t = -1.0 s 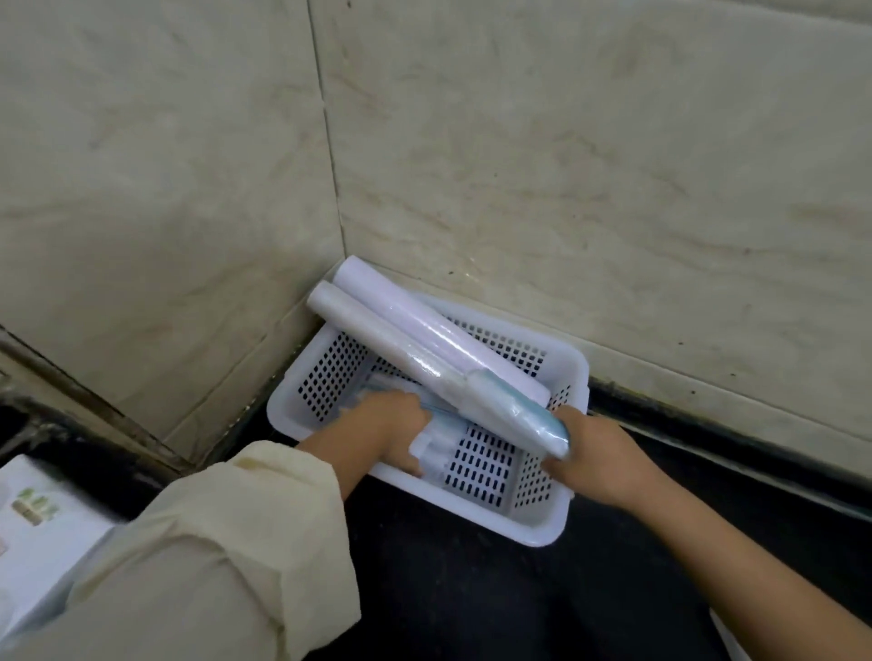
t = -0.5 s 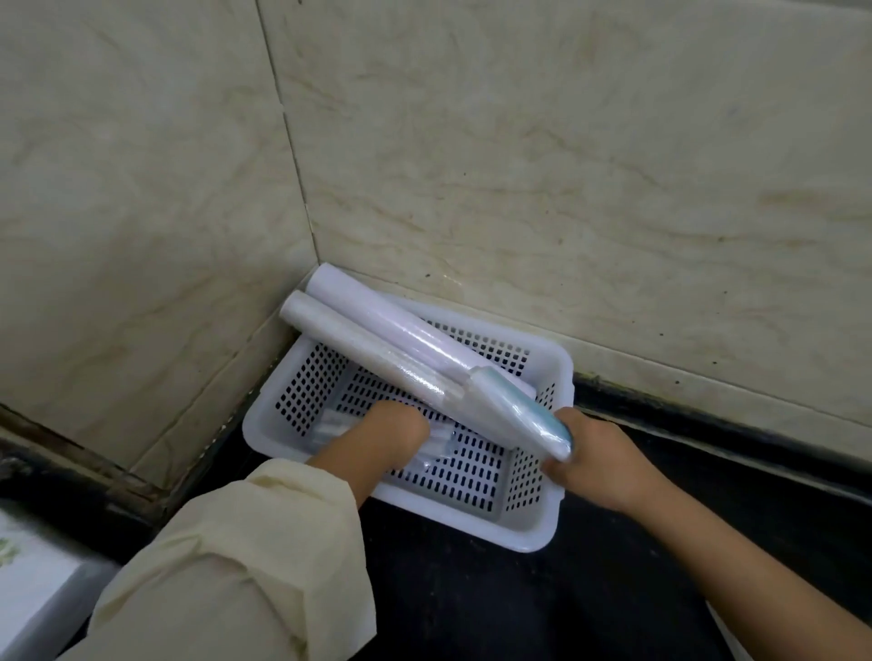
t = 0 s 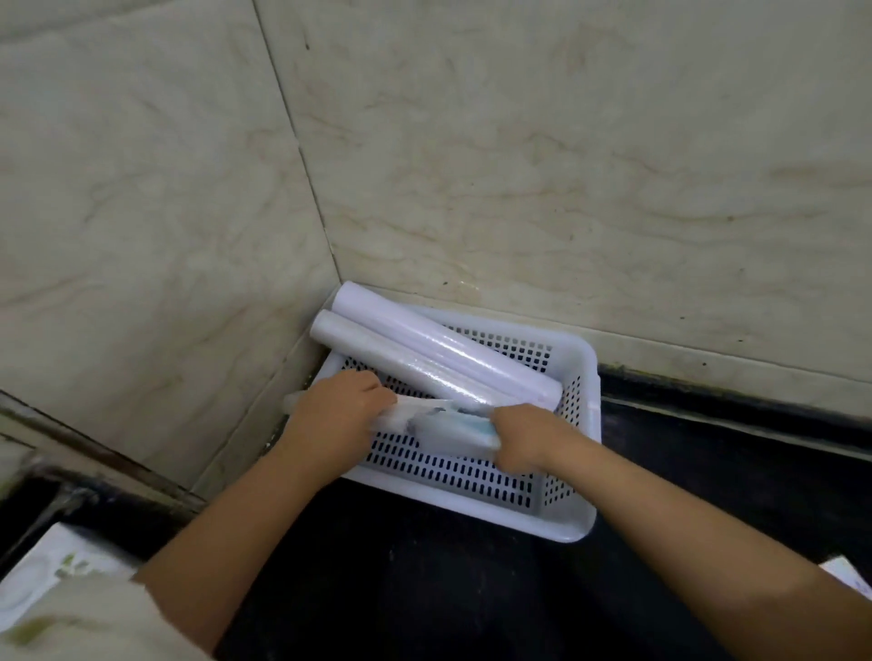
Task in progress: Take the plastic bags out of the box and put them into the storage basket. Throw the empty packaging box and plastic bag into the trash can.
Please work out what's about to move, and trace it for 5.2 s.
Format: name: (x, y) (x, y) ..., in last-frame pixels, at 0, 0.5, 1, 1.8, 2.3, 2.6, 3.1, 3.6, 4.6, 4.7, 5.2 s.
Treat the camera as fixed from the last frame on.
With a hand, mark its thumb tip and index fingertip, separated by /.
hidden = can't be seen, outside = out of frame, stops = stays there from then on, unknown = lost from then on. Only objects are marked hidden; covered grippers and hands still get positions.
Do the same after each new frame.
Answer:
whitish bundle of folded plastic bags: (375, 410) (398, 432) (418, 418) (422, 410) (422, 410) (422, 410) (422, 410) (422, 410) hidden hidden hidden
blue-tinted bundle of folded plastic bags: (456, 432) (434, 463) (455, 460) (433, 443) (433, 443) (433, 443) (433, 443) (433, 443) hidden hidden hidden
printed paper packaging sleeve: (847, 575) (847, 575) (847, 575) outside outside outside outside outside hidden hidden hidden
left hand: (351, 436)/(377, 419) (394, 440)/(400, 427) (448, 456)/(471, 426) outside outside outside outside outside unknown
right hand: (496, 454)/(483, 431) (440, 486)/(462, 463) (560, 491)/(547, 464) outside outside outside outside outside unknown

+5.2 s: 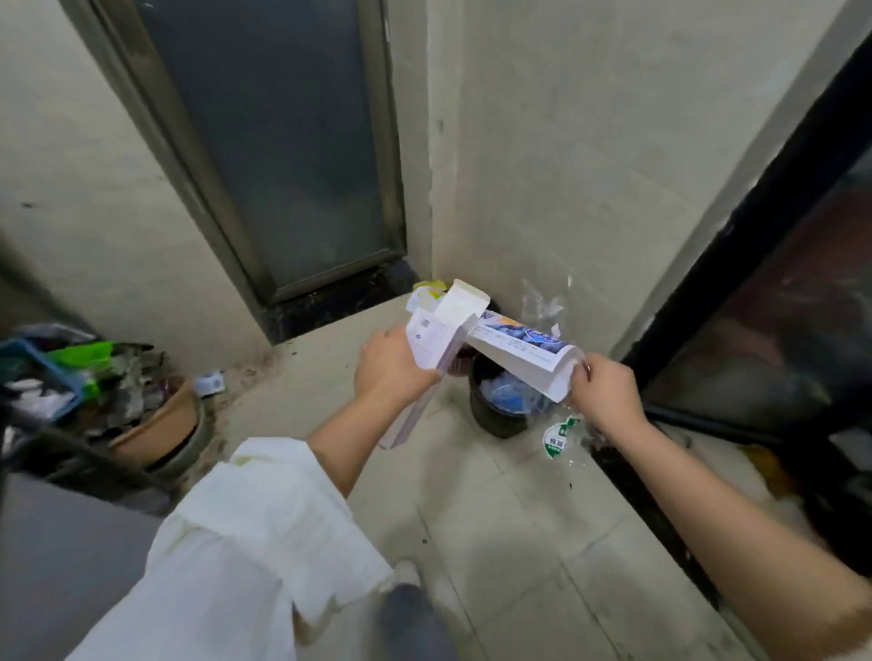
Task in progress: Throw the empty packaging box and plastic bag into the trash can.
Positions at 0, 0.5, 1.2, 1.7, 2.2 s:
white and lilac cardboard box: (429, 361) (481, 249) (497, 326) (498, 366) (501, 349)
printed paper packaging sleeve: (507, 343) (542, 260) (531, 337) (520, 377) (506, 365)
clear plastic wrapper bag: (556, 382) (581, 287) (552, 341) (524, 384) (522, 378)
left hand: (443, 359)/(410, 340) (490, 250)/(466, 239) (508, 313)/(486, 320) (504, 357)/(485, 365) (494, 343)/(489, 343)
right hand: (584, 364)/(580, 377) (601, 282)/(596, 295) (563, 333)/(563, 342) (528, 371)/(530, 381) (526, 369)/(535, 372)

